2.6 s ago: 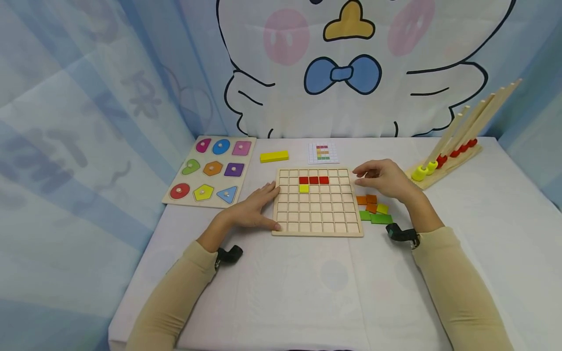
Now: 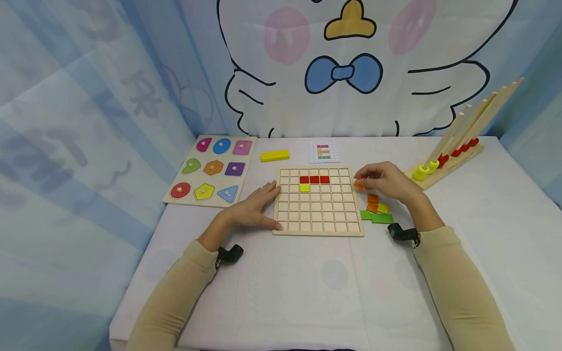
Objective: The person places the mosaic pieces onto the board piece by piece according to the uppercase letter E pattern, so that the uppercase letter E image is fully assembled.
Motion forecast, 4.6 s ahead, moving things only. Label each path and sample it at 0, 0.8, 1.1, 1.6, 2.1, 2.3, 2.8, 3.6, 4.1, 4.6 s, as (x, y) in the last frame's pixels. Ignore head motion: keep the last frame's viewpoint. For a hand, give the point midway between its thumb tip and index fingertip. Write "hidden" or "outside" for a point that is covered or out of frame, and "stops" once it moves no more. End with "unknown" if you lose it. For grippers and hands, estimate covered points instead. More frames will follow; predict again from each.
orange square tile: (359, 185) (344, 177) (336, 176) (322, 174) (313, 177) (312, 177) (307, 188) (305, 195) stops
right hand: (358, 180) (346, 178) (338, 176) (325, 174) (315, 178) (315, 178) (310, 189) (308, 195) stops

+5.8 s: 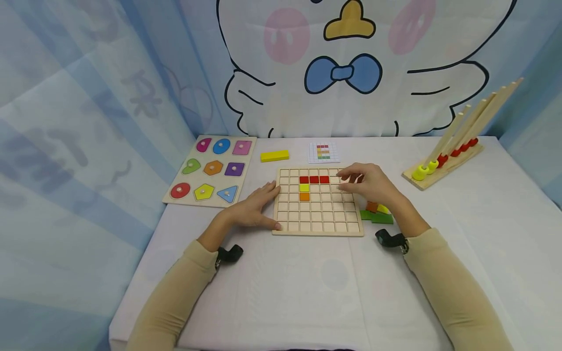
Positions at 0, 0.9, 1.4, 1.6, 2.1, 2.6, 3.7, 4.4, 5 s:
orange square tile: (373, 198) (373, 198) (373, 198) (372, 197) (371, 197) (371, 195) (363, 185) (352, 178) (342, 180)
right hand: (339, 182) (364, 185) (368, 194) (369, 195) (369, 196) (368, 195) (361, 180) (354, 179) (345, 180)

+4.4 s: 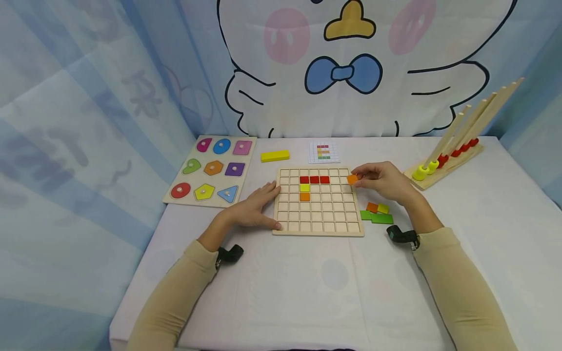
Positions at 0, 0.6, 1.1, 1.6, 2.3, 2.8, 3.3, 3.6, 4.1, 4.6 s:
orange square tile: (352, 178) (342, 180) (323, 178) (318, 180) (316, 193) stops
right hand: (354, 179) (345, 180) (326, 179) (321, 182) (318, 194) (318, 196) (317, 197) (318, 197) (317, 196) (321, 188)

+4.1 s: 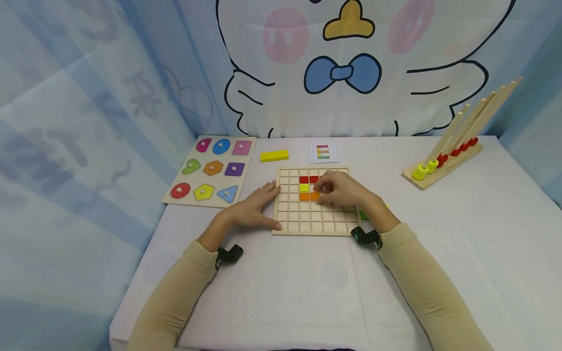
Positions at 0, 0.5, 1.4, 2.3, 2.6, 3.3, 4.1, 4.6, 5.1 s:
orange square tile: (371, 207) (371, 207) (371, 207) (371, 207) (371, 207) (371, 206) (369, 201) (366, 195) (355, 175)
right hand: (317, 196) (321, 187) (346, 182) (362, 191) (366, 195) (370, 206) (366, 201) (366, 194) (355, 174)

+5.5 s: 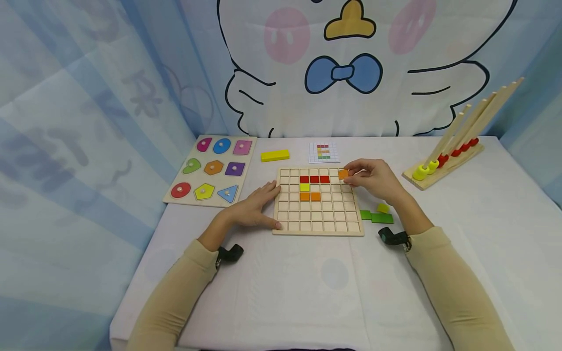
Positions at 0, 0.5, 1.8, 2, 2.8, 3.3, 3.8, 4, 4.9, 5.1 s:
orange square tile: (343, 174) (334, 182) (326, 196) stops
right hand: (346, 175) (336, 184) (330, 197) (330, 197) (346, 183) (366, 183) (369, 192) (374, 198) (379, 205) (379, 205)

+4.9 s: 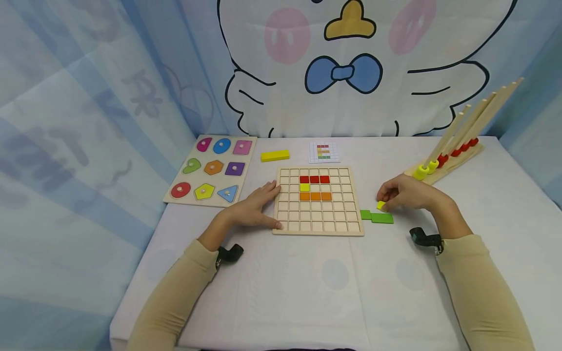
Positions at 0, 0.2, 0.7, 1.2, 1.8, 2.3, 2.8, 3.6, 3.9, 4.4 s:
yellow square tile: (381, 205) (381, 205) (381, 204) (377, 198) (365, 189) (354, 186) (337, 181) (319, 179) (314, 183) (306, 193)
right hand: (379, 205) (379, 205) (379, 205) (376, 194) (368, 188) (357, 186) (342, 183) (323, 181) (318, 186) (310, 193)

